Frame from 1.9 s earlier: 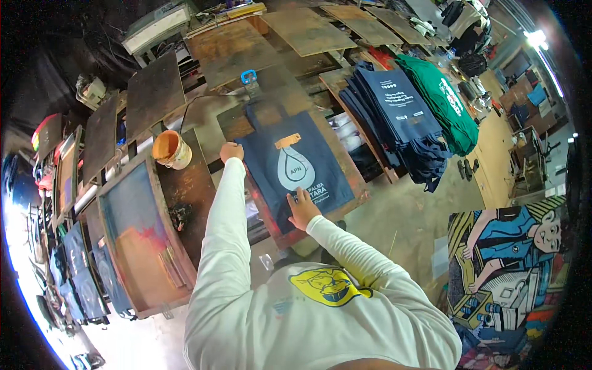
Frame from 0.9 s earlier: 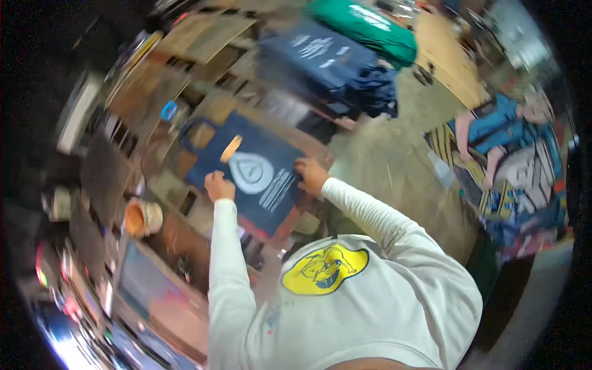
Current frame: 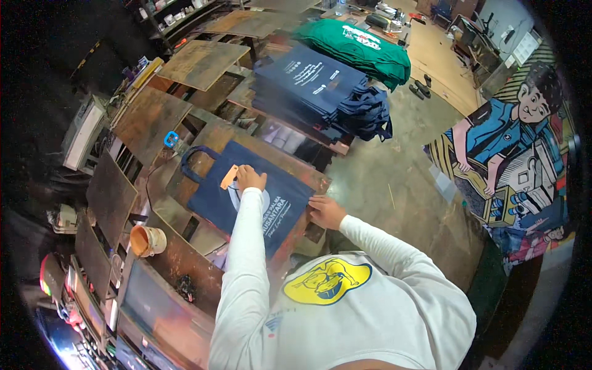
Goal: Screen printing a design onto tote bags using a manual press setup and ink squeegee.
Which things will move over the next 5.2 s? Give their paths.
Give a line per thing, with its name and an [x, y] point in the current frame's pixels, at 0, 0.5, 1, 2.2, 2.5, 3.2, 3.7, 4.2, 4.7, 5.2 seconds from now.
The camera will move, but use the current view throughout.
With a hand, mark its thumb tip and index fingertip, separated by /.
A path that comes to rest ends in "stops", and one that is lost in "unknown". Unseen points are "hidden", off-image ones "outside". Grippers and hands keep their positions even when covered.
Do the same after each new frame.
left hand: [264, 175]/[247, 168] [290, 203]/[289, 195] [440, 200]/[441, 202] [297, 213]/[285, 214] [276, 248]/[270, 249] [270, 226]/[248, 235] [261, 256]/[247, 260] [272, 248]/[263, 252] [262, 214]/[254, 213] [347, 213]/[343, 197]
right hand: [313, 214]/[310, 204] [373, 221]/[375, 212] [440, 206]/[456, 182] [304, 188]/[286, 177] [302, 205]/[282, 203] stops

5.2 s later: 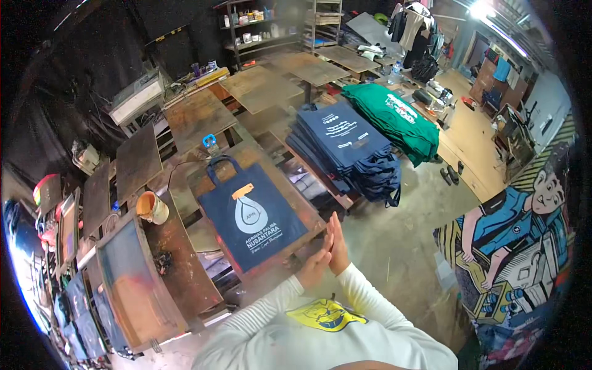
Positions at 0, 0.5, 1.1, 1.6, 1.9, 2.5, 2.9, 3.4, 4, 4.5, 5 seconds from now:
wooden screen printing frame: [134, 285] [134, 285] [134, 285] [134, 285] [134, 285] [134, 285] [136, 286] [142, 282] [144, 285] [131, 281] [132, 272]
left hand: [326, 254]/[329, 240] [331, 303]/[329, 295] [234, 325]/[232, 319] [132, 328]/[124, 320] [125, 333]/[113, 326] [112, 309]/[103, 300] [123, 299]/[119, 294] [128, 299]/[122, 293] [129, 300]/[125, 294] [117, 298]/[114, 293] [102, 267]/[99, 255]
right hand: [338, 224]/[333, 213] [346, 285]/[323, 268] [251, 311]/[236, 299] [148, 325]/[147, 312] [147, 329]/[147, 313] [130, 305]/[129, 291] [165, 274]/[171, 268] [176, 268]/[190, 269] [169, 263]/[193, 268] [145, 270]/[169, 276] [187, 290]/[188, 287]

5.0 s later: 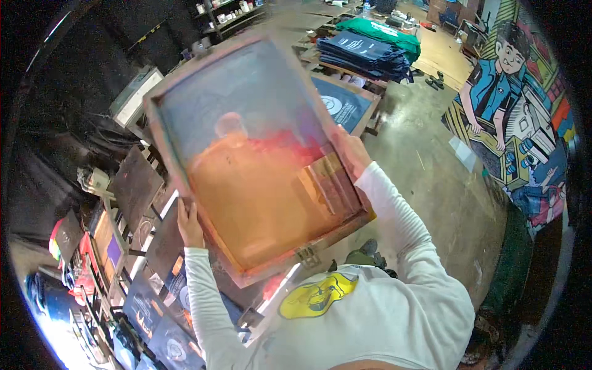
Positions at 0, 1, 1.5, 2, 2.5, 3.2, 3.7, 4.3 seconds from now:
wooden screen printing frame: [259, 159] [433, 93] [407, 62] [361, 50] [337, 62] [314, 87] [314, 92] [313, 100]
left hand: [193, 205]/[182, 198] [387, 79]/[381, 70] [362, 56]/[354, 50] [327, 59]/[310, 61] [304, 90]/[286, 95] [284, 117]/[270, 122] [282, 121]/[271, 127] [289, 130]/[279, 137]
right hand: [338, 127]/[327, 140] [480, 124]/[472, 123] [451, 81]/[446, 86] [394, 42]/[389, 47] [355, 45]/[356, 52] [337, 62]/[340, 75] [334, 64]/[340, 75] [332, 75]/[339, 84]

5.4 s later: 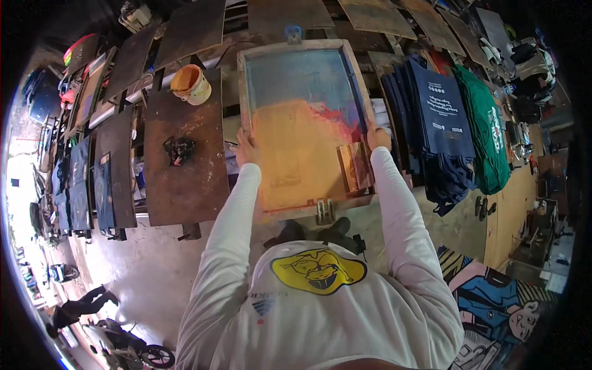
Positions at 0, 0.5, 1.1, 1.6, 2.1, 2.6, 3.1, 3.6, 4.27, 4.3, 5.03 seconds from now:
small bucket of orange ink: [191, 84] [191, 84] [191, 84] [190, 85] [201, 80] [327, 142] [409, 176] [420, 175] [414, 178] [414, 179] [374, 167]
ink-covered stirring stick: hidden hidden hidden hidden [198, 84] [307, 159] [413, 182] [430, 192] [402, 195] [401, 195] [383, 190]
left hand: [251, 137]/[239, 130] [250, 133]/[245, 137] [258, 135]/[250, 136] [206, 102]/[170, 96] [220, 95]/[199, 77] [310, 158]/[310, 110] [373, 176]/[394, 136] [381, 170]/[412, 134] [374, 172]/[397, 139] [374, 174]/[396, 139] [349, 173]/[340, 132]
right hand: [371, 119]/[378, 133] [363, 119]/[375, 131] [349, 124]/[351, 121] [268, 176]/[268, 176] [262, 168]/[261, 164] [300, 184]/[317, 164] [413, 197]/[418, 190] [432, 204]/[431, 210] [405, 215]/[409, 216] [405, 216]/[408, 217] [397, 218]/[390, 216]

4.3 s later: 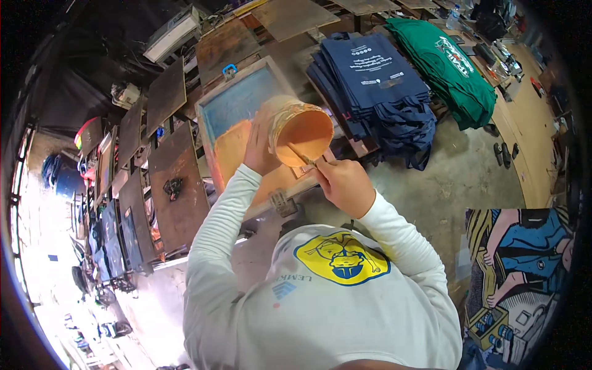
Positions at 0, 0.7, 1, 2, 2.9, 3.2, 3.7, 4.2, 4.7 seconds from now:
small bucket of orange ink: [301, 134] [263, 141] [250, 141] [177, 170] [188, 164] [192, 165] [187, 168] [190, 168] [189, 162]
ink-covered stirring stick: [302, 154] [278, 157] [268, 159] [207, 173] [210, 162] [212, 168] [203, 165] [216, 172] [208, 163]
left hand: [293, 151]/[272, 111] [271, 159]/[238, 129] [263, 162]/[230, 132] [197, 180]/[174, 161] [203, 182]/[188, 156] [206, 184]/[189, 157] [203, 186]/[186, 159] [206, 187]/[186, 160] [205, 181]/[186, 155]
right hand: [318, 174]/[324, 173] [306, 177]/[303, 178] [292, 179]/[288, 181] [221, 187]/[222, 190] [220, 180]/[219, 183] [224, 185]/[223, 188] [211, 187]/[211, 188] [228, 188]/[228, 192] [219, 183]/[218, 186]

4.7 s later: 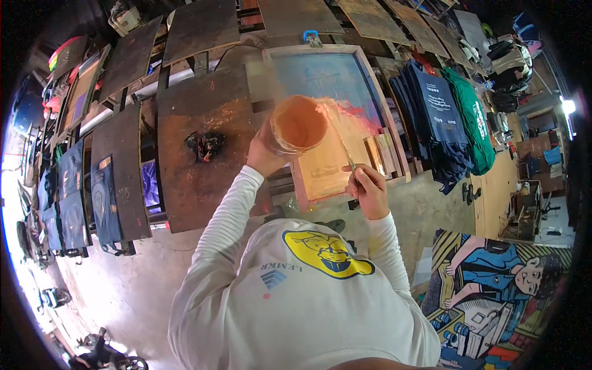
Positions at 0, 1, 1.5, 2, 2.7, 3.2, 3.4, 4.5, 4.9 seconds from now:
small bucket of orange ink: [296, 125] [333, 138] [344, 156] [308, 138] [231, 68] stops
ink-covered stirring stick: [339, 139] [363, 147] [374, 155] [352, 131] [337, 96] [352, 148] [348, 162] [341, 169] [342, 169]
left hand: [300, 153]/[275, 110] [331, 171]/[311, 127] [348, 184]/[317, 146] [319, 165]/[290, 139] [245, 80]/[218, 72] [259, 109]/[231, 103] [296, 144]/[285, 130] [285, 134]/[281, 130] [287, 134]/[282, 131]
right hand: [358, 169]/[345, 170] [384, 178]/[378, 171] [397, 180]/[386, 179] [377, 156]/[364, 158] [349, 127]/[337, 125] [367, 170]/[356, 171] [367, 177]/[361, 179] [362, 170]/[359, 165] [363, 169]/[360, 165]

